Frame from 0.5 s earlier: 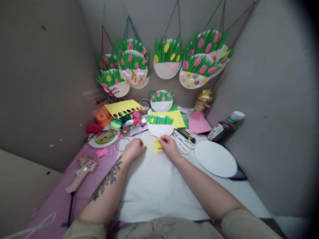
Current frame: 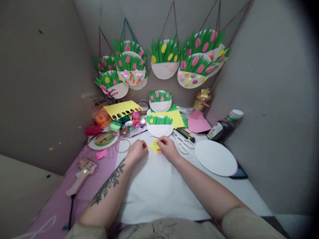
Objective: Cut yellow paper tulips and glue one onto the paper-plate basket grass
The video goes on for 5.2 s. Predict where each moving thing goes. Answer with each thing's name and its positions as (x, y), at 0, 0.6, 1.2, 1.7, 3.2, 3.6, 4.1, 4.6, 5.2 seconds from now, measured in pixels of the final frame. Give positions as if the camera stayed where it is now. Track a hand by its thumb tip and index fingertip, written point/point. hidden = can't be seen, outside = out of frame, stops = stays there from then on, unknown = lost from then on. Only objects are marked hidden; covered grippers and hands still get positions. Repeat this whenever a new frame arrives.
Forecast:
left hand: (145, 149)/(146, 148) (153, 143)/(152, 141) (155, 144)/(154, 141) (154, 144)/(154, 143) (153, 143)/(154, 143) (154, 143)/(155, 144) stops

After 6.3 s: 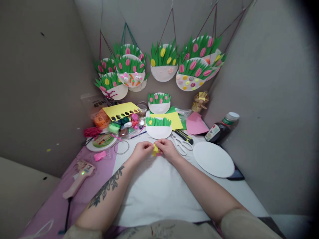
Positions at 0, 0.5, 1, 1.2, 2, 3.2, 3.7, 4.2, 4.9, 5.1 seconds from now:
small yellow paper petal: (155, 145) (154, 145) (153, 144) (152, 145) (142, 146) hidden (141, 146) stops
left hand: (153, 147)/(154, 149) (152, 146)/(153, 148) (150, 145)/(151, 147) (150, 145)/(150, 148) (139, 145)/(139, 148) (153, 151)/(154, 148) (156, 152)/(157, 147) (152, 147)/(153, 145) (147, 142)/(148, 140) (146, 142)/(147, 140)
right hand: (156, 143)/(155, 146) (156, 142)/(155, 145) (153, 146)/(154, 149) (153, 147)/(155, 150) (156, 146)/(157, 148) (160, 149)/(158, 148) (163, 146)/(160, 146) (164, 144)/(160, 141) (163, 146)/(158, 142) (161, 148)/(156, 145)

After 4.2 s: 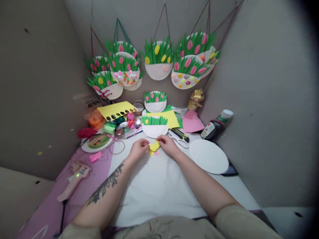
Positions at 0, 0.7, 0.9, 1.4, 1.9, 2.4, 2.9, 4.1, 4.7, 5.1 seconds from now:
left hand: (149, 147)/(149, 144) (143, 142)/(144, 140) (142, 141)/(143, 139) (145, 145)/(147, 143) (150, 150)/(153, 148) (145, 148)/(150, 145) (154, 151)/(157, 150) (152, 153)/(154, 153) stops
right hand: (161, 143)/(156, 140) (159, 145)/(155, 141) (157, 147)/(152, 145) (162, 147)/(156, 143) (162, 148)/(159, 146) (161, 143)/(159, 143) (159, 147)/(160, 147) (158, 148)/(155, 143) (160, 148)/(157, 147) (159, 150)/(156, 148)

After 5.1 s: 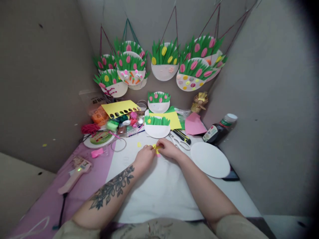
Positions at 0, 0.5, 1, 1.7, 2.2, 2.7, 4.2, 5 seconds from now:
small yellow paper petal: (156, 147) (157, 142) (153, 141) stops
left hand: (154, 154)/(155, 154) (155, 147)/(155, 147) (151, 143)/(152, 146) (153, 143)/(152, 146) (153, 144)/(151, 143) (152, 143)/(151, 142) (153, 144)/(152, 144) (153, 144)/(151, 146)
right hand: (160, 150)/(157, 147) (159, 143)/(158, 143) stops

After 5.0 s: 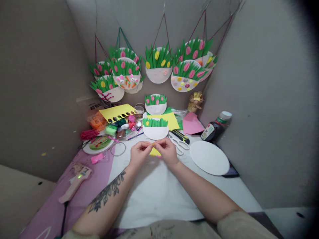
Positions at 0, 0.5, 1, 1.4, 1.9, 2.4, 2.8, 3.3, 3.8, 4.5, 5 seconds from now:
white-handled scissors: (177, 143) (177, 143) (177, 143) (177, 143) (177, 143) (177, 143) (177, 143) (176, 144) (175, 143) (152, 155) (152, 154)
small yellow paper petal: (153, 145) (152, 144) (157, 142) (152, 147) (153, 147) (155, 150) (154, 147) (143, 140) (139, 136) (136, 137) (136, 137)
left hand: (152, 146)/(150, 148) (151, 144)/(147, 146) (150, 145)/(146, 142) (153, 147)/(151, 149) (152, 148)/(152, 151) (155, 148)/(155, 151) (154, 146)/(153, 149) (145, 140)/(145, 143) (142, 137)/(141, 138) (138, 137)/(139, 139) (138, 137)/(140, 139)
right hand: (155, 144)/(158, 145) (154, 144)/(155, 143) (157, 142)/(157, 145) (154, 145)/(154, 148) (155, 146)/(156, 147) (156, 148)/(157, 152) (156, 147)/(156, 151) (177, 149)/(179, 146) (179, 150)/(179, 150) (154, 167)/(154, 163) (154, 166)/(154, 163)

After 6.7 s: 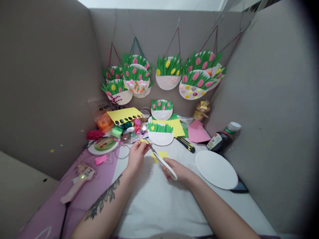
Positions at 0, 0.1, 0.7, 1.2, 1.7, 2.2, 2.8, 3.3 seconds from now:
small yellow paper petal: (144, 141) (144, 140) (145, 142) (146, 142) (146, 143) (147, 143) (147, 144) (147, 146)

